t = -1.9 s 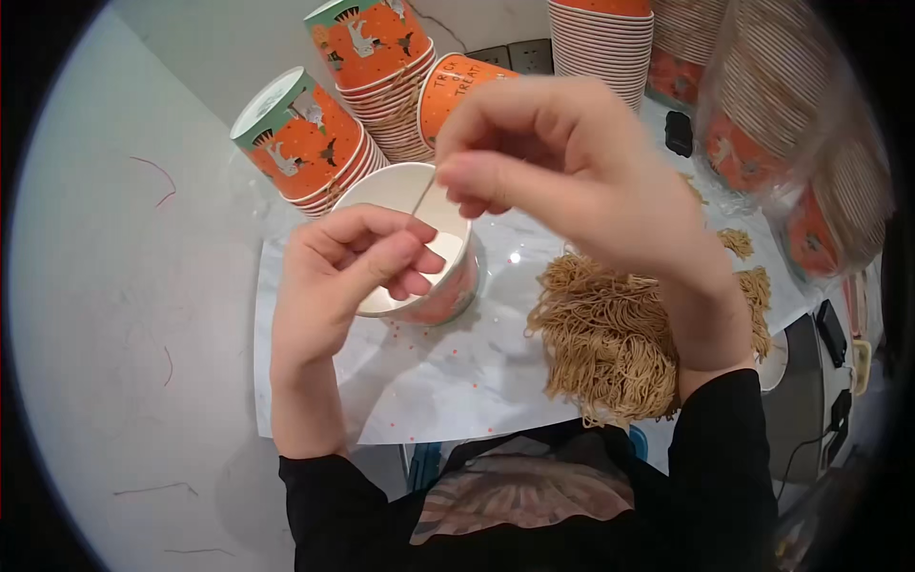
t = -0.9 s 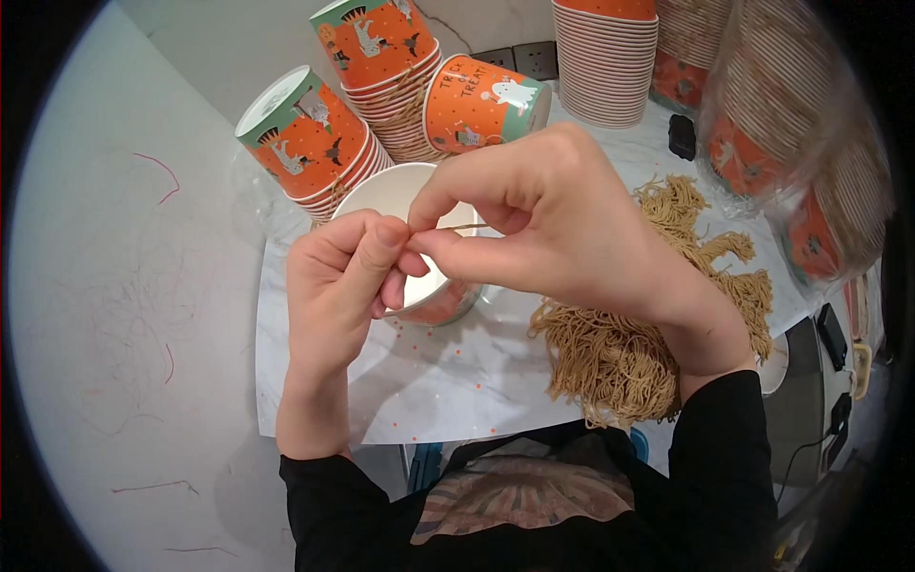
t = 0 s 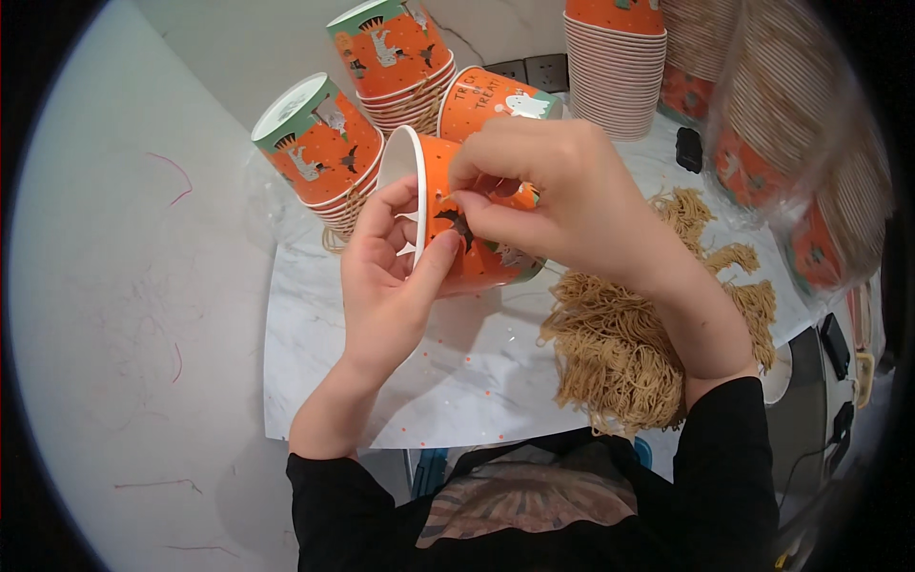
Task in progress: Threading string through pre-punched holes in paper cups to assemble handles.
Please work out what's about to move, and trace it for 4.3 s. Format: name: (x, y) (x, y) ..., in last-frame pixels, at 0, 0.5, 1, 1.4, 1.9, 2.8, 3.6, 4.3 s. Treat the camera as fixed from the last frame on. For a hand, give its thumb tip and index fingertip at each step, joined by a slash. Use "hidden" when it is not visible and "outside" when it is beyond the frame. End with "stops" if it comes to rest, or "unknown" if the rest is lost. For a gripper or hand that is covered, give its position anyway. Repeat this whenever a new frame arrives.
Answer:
orange Halloween paper cup: (460, 214) (454, 219) (452, 260) (464, 270) (482, 306) (456, 395) (378, 391) (476, 348)
piece of tan string: (449, 197) (445, 200) (447, 211) (457, 213) (459, 217) (393, 243) (320, 249) (438, 218)
left hand: (453, 235)/(428, 175) (451, 236)/(429, 176) (430, 221)/(439, 201) (427, 230)/(424, 219) (409, 216)/(416, 214) (413, 275)/(424, 235) (328, 278)/(326, 222) (426, 247)/(427, 237)
right hand: (474, 200)/(479, 182) (470, 200)/(470, 187) (466, 211)/(460, 197) (475, 215)/(477, 205) (469, 201)/(456, 198) (383, 262)/(385, 247) (298, 242)/(298, 230) (459, 203)/(455, 188)

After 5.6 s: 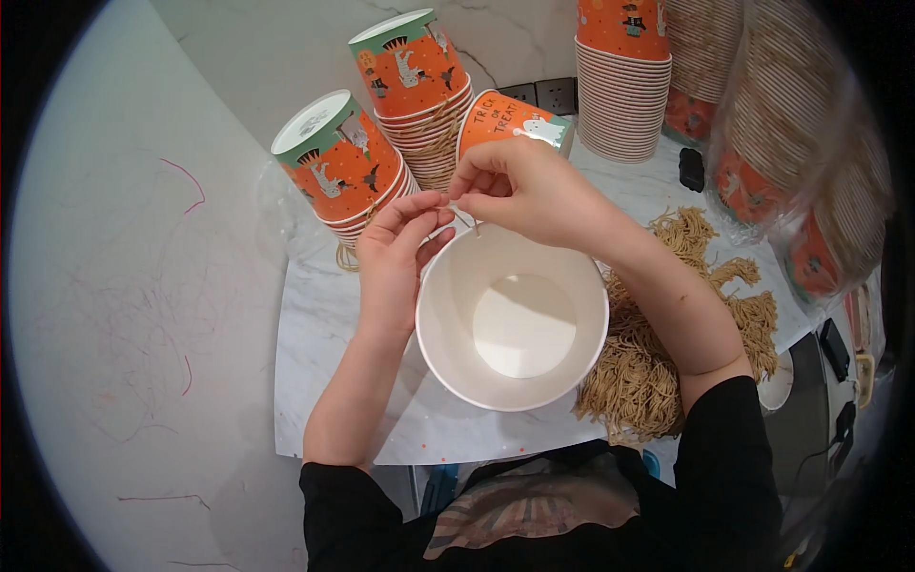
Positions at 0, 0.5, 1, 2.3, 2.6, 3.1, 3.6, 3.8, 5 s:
orange Halloween paper cup: (512, 316) (513, 308) (518, 332) (520, 346) (521, 346) (518, 348) (523, 338) (517, 323) (522, 309)
piece of tan string: (460, 217) (456, 218) (451, 242) (448, 275) (439, 277) (441, 273) (468, 251) (473, 236) (481, 224)
left hand: (430, 211)/(437, 199) (431, 217)/(433, 201) (425, 228)/(420, 221) (439, 264)/(444, 261) (440, 257)/(442, 257) (446, 258)/(455, 253) (459, 240)/(464, 232) (464, 221)/(462, 217) (470, 218)/(469, 213)
right hand: (468, 205)/(465, 199) (474, 196)/(476, 195) (459, 223)/(466, 221) (463, 262)/(461, 253) (461, 270)/(470, 258) (466, 263)/(474, 258) (476, 243)/(483, 233) (479, 228)/(486, 220) (476, 217)/(482, 218)

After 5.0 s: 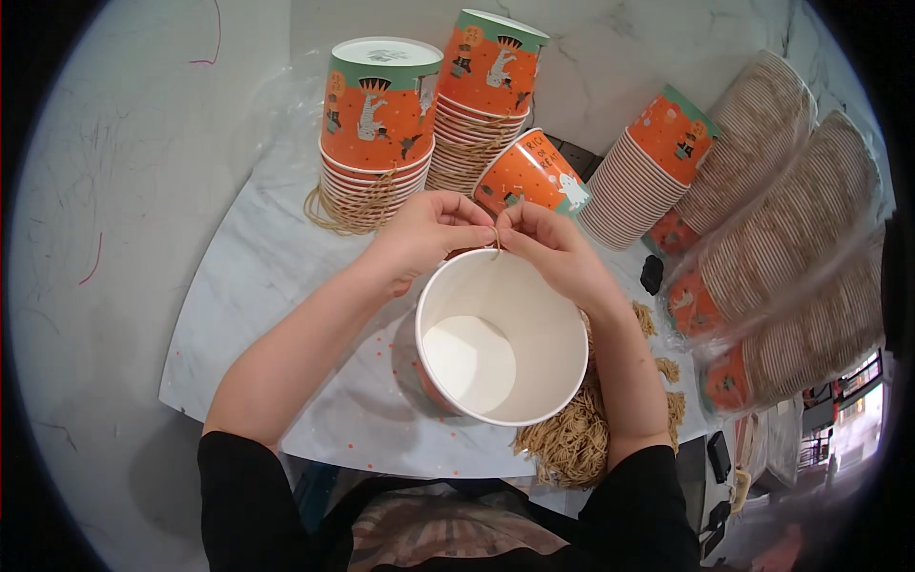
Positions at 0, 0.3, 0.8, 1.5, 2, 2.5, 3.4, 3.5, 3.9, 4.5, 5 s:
orange Halloween paper cup: (500, 336) (501, 341) (501, 343) (497, 349) (496, 351) (498, 352) (497, 353) (497, 354) (508, 367) (503, 369) (502, 371)
piece of tan string: (496, 242) (497, 247) (497, 245) (492, 254) (493, 249) (486, 252) (487, 257) (483, 258) (481, 266) (475, 265) (472, 263)
left hand: (490, 232)/(487, 227) (494, 240)/(489, 230) (481, 245)/(480, 242) (486, 251)/(481, 246) (490, 231)/(483, 241) (479, 238)/(474, 243) (477, 255)/(475, 249) (466, 257)/(466, 253) (471, 259)/(469, 259) (465, 257)/(464, 260) (461, 249)/(458, 251)
right hand: (498, 234)/(499, 237) (502, 242)/(501, 242) (505, 236)/(503, 239) (500, 242)/(500, 244) (498, 240)/(499, 245) (493, 257)/(501, 256) (497, 261)/(504, 261) (498, 265)/(503, 265) (494, 268)/(501, 267) (490, 262)/(498, 263) (489, 267)/(493, 267)

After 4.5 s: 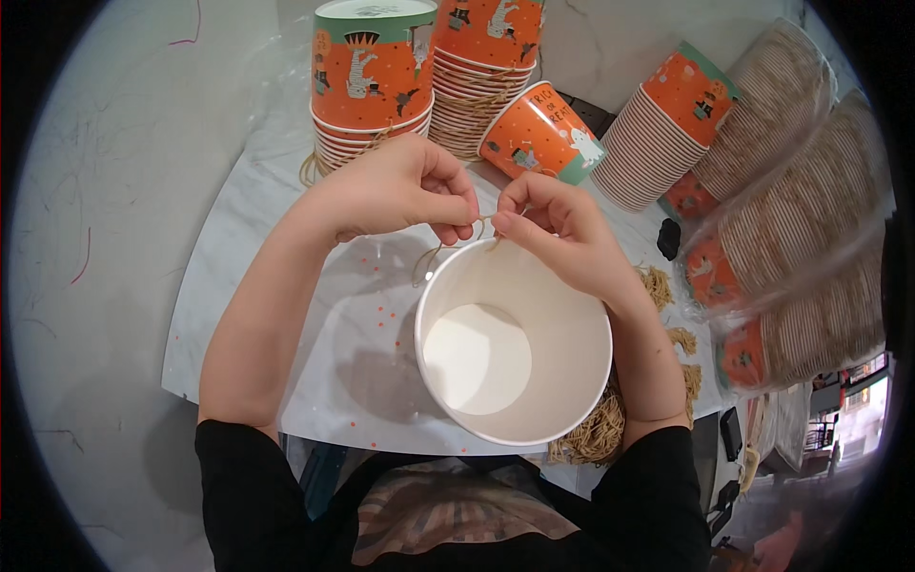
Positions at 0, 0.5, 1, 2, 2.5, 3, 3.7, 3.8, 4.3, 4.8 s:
orange Halloween paper cup: (513, 340) (511, 342) (512, 345) (513, 353) (511, 347) (511, 344) (504, 352) (504, 353) (496, 353) (492, 352)
piece of tan string: (480, 226) (477, 224) (480, 216) (476, 236) (495, 220) (494, 215) (463, 219) (462, 219) (474, 216) (540, 184)
left hand: (469, 217)/(468, 220) (465, 209)/(462, 211) (450, 216)/(454, 203) (463, 226)/(457, 217) (485, 196)/(495, 186) (474, 188)/(481, 173) (423, 188)/(435, 181) (424, 187)/(437, 179) (480, 189)/(482, 175) (473, 222)/(477, 206)
right hand: (496, 222)/(506, 224) (496, 227)/(501, 227) (499, 222)/(505, 226) (494, 238)/(496, 239) (508, 192)/(502, 203) (499, 203)/(496, 207) (486, 238)/(482, 244) (484, 240)/(481, 246) (500, 183)/(453, 216) (637, 131)/(627, 131)

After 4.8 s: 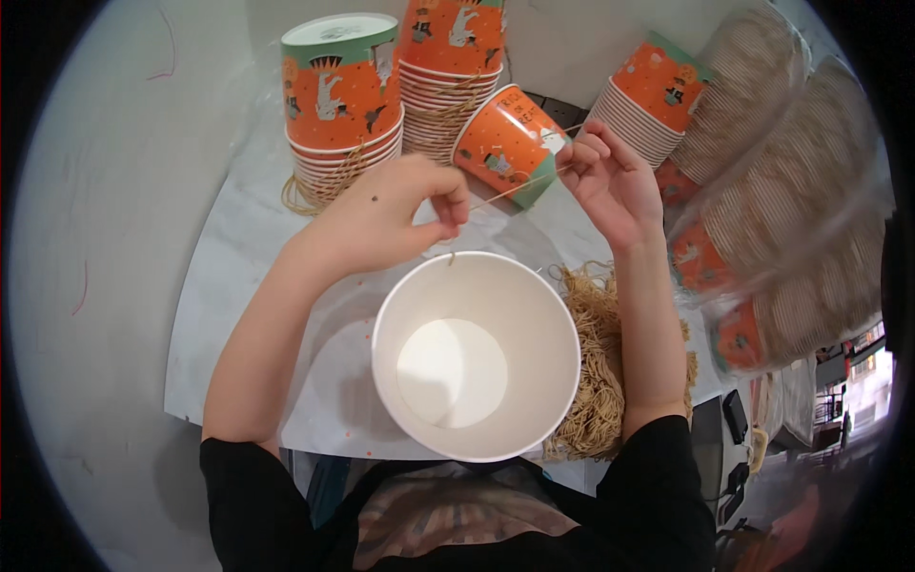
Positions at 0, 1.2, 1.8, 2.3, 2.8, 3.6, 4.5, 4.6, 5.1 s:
orange Halloween paper cup: (476, 356) (484, 365) (482, 366) (503, 279) (490, 251) (470, 238) stops
piece of tan string: (512, 189) (530, 214) (565, 246) (574, 212) (523, 231) (504, 228) (511, 219) (509, 218) (500, 214)
left hand: (448, 232)/(450, 216) (493, 210)/(487, 233) (428, 497)/(501, 455) (490, 287)/(513, 240) (448, 252)/(482, 199) (464, 249)/(479, 194) (478, 188)/(490, 196) (477, 193)/(494, 194) (484, 204)/(494, 206)
right hand: (607, 126)/(596, 127) (515, 228)/(512, 211) (559, 177)/(558, 169) (583, 177)/(580, 163) (542, 235)/(549, 222) (521, 259)/(525, 243) (519, 214)/(533, 212) (519, 215)/(533, 211) (515, 222)/(523, 216)

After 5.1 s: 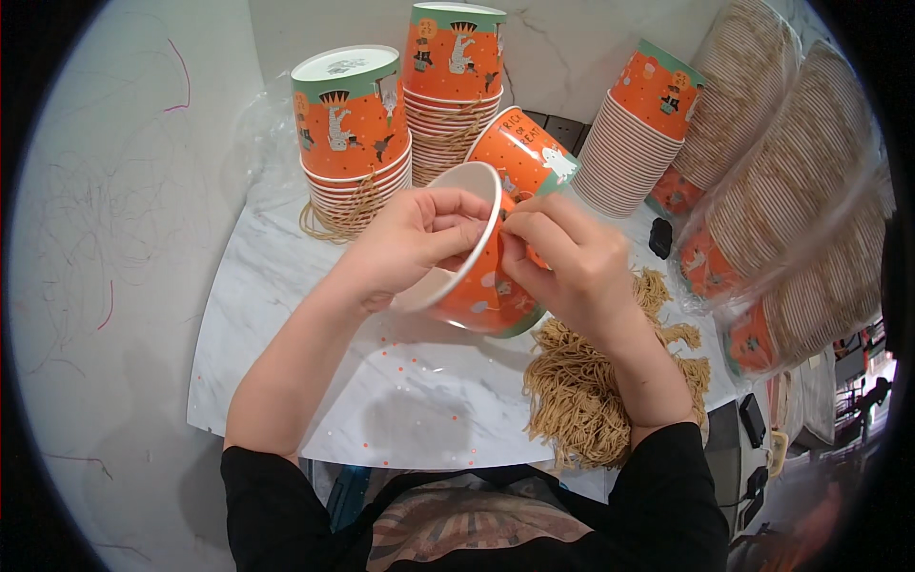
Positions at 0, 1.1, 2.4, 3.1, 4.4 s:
orange Halloween paper cup: (478, 260) (510, 331) (509, 330) (493, 306) (504, 306)
piece of tan string: (502, 232) (505, 249) (525, 243) (514, 217) (470, 211)
left hand: (487, 223)/(496, 225) (474, 241)/(481, 227) (636, 453)/(652, 452) (500, 216)/(491, 203) (463, 222)/(455, 217)
right hand: (516, 239)/(523, 233) (503, 257)/(505, 243) (538, 248)/(532, 235) (532, 231)/(529, 217) (498, 194)/(496, 188)

